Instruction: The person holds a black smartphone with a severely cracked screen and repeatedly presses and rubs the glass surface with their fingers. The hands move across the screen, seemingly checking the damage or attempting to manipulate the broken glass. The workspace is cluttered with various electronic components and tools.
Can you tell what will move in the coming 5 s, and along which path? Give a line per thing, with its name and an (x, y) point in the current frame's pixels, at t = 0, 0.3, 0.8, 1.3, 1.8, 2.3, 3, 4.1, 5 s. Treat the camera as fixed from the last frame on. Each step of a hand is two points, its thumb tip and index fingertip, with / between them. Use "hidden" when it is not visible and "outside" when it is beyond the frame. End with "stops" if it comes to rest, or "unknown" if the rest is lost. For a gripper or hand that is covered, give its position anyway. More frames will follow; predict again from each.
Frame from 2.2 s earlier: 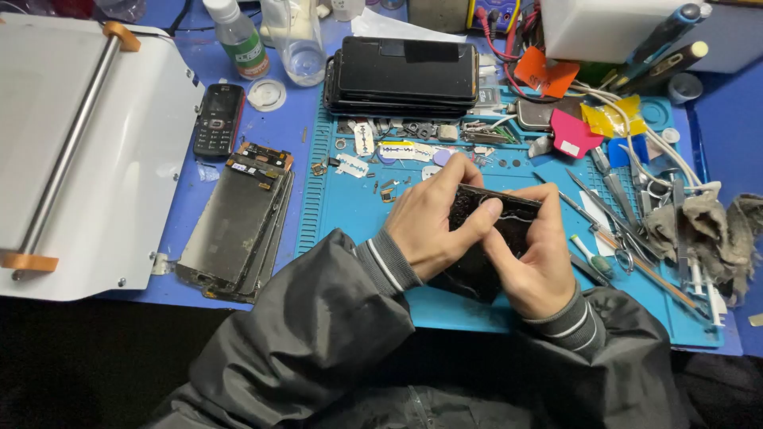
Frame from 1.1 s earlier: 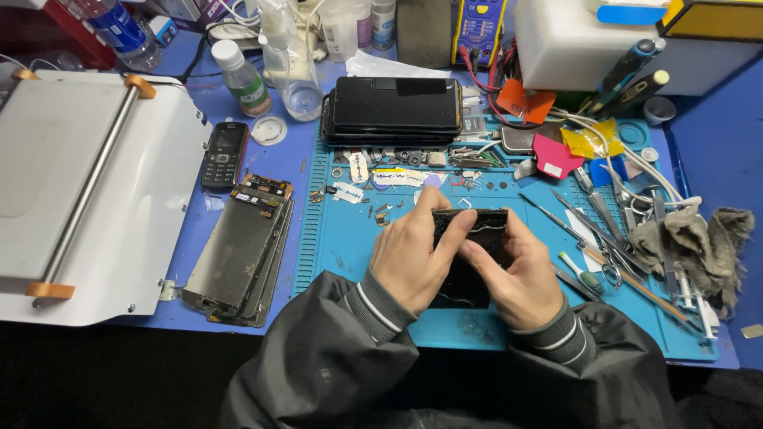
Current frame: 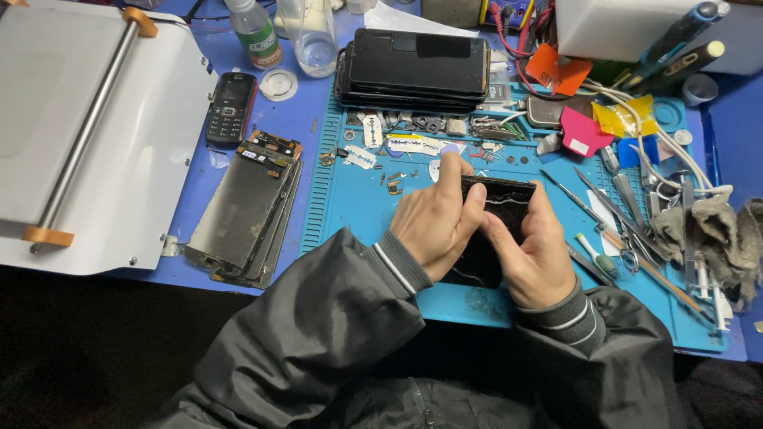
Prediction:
black smartphone with cracked screen: (488, 232) (488, 233) (485, 235) (483, 231) (488, 206) (481, 214) (487, 210) (491, 218) (490, 219)
left hand: (476, 185)/(469, 180) (476, 189)/(472, 179) (479, 186)/(469, 181) (500, 209)/(459, 185) (496, 179)/(470, 159) (480, 185)/(466, 168) (485, 170)/(470, 162) (476, 170)/(481, 161) (470, 160)/(473, 156)
right hand: (481, 218)/(485, 190) (481, 219)/(488, 192) (480, 224)/(486, 198) (489, 219)/(492, 191) (475, 211)/(500, 168) (470, 220)/(490, 183) (479, 215)/(495, 175) (482, 220)/(495, 186) (478, 222)/(494, 189)

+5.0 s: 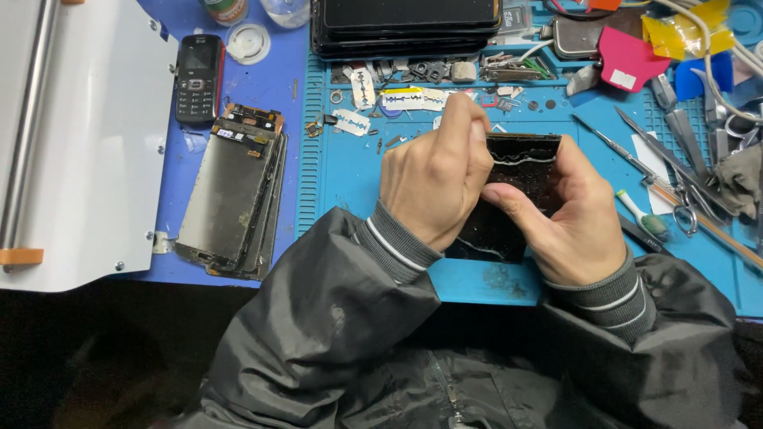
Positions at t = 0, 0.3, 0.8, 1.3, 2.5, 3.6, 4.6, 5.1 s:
left hand: (471, 125)/(475, 120) (502, 145)/(472, 123) (473, 127)/(474, 133) (485, 138)/(473, 129) (466, 149)/(474, 139) (450, 154)/(465, 138) (469, 149)/(462, 154) (500, 150)/(480, 144)

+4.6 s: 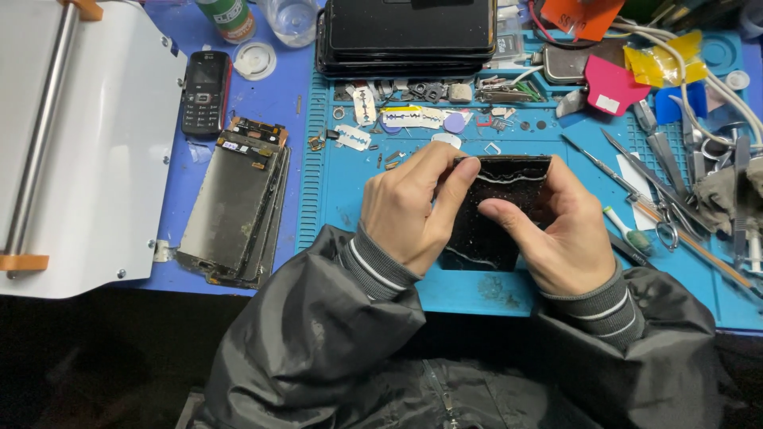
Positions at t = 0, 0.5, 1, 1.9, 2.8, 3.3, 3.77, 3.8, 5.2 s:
left hand: (470, 165)/(463, 170) (499, 167)/(479, 161) (458, 176)/(466, 147) (436, 160)/(447, 185) (473, 166)/(443, 187) (449, 167)/(442, 195) (457, 159)/(448, 175) (453, 159)/(448, 173) (436, 164)/(457, 160)

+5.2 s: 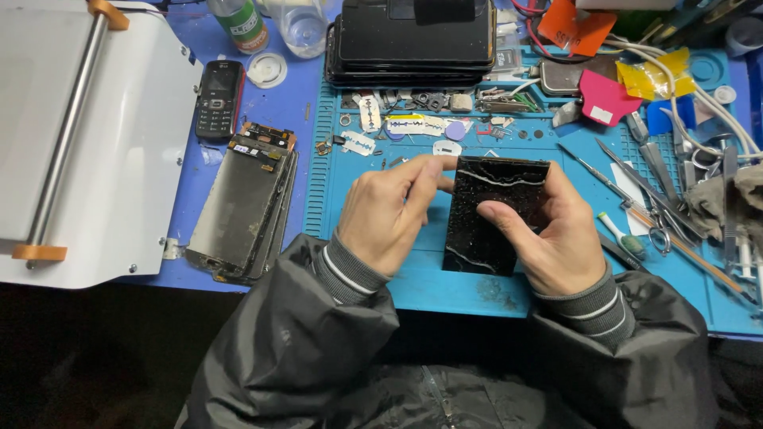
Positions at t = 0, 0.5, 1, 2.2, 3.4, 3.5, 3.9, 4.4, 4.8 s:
left hand: (434, 168)/(455, 166) (470, 176)/(469, 172) (457, 185)/(469, 168) (474, 156)/(462, 162) (464, 163)/(473, 156) (460, 166)/(472, 153) (478, 148)/(471, 161) (467, 166)/(472, 159) (456, 171)/(468, 154)

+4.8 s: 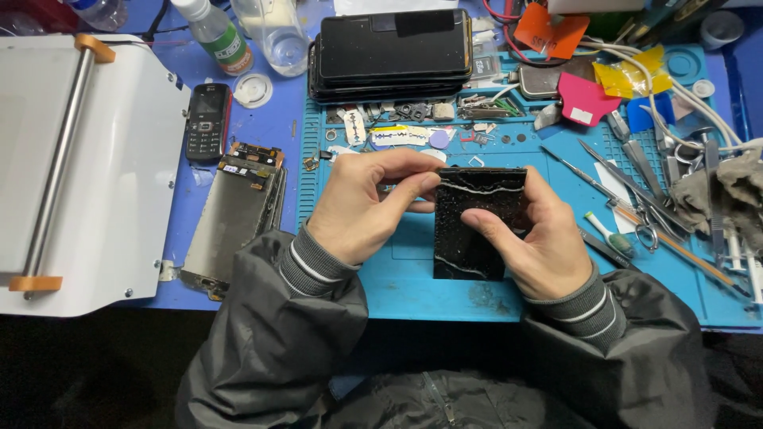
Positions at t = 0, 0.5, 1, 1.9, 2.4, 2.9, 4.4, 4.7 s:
left hand: (432, 186)/(443, 169) (444, 173)/(444, 170) (420, 174)/(438, 154) (433, 172)/(434, 157) (434, 171)/(429, 171) (427, 184)/(425, 185) (429, 172)/(426, 162) (471, 174)/(441, 185)

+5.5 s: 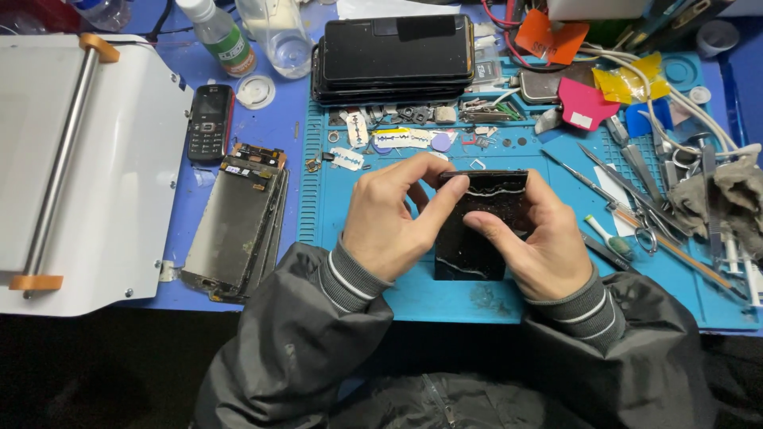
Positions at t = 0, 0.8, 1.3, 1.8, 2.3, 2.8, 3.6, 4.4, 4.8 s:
left hand: (459, 187)/(453, 183) (445, 187)/(451, 177) (449, 192)/(449, 182) (448, 188)/(448, 180) (457, 189)/(452, 183) (461, 187)/(453, 178) (431, 181)/(449, 164) (473, 185)/(451, 165) (440, 181)/(444, 174)

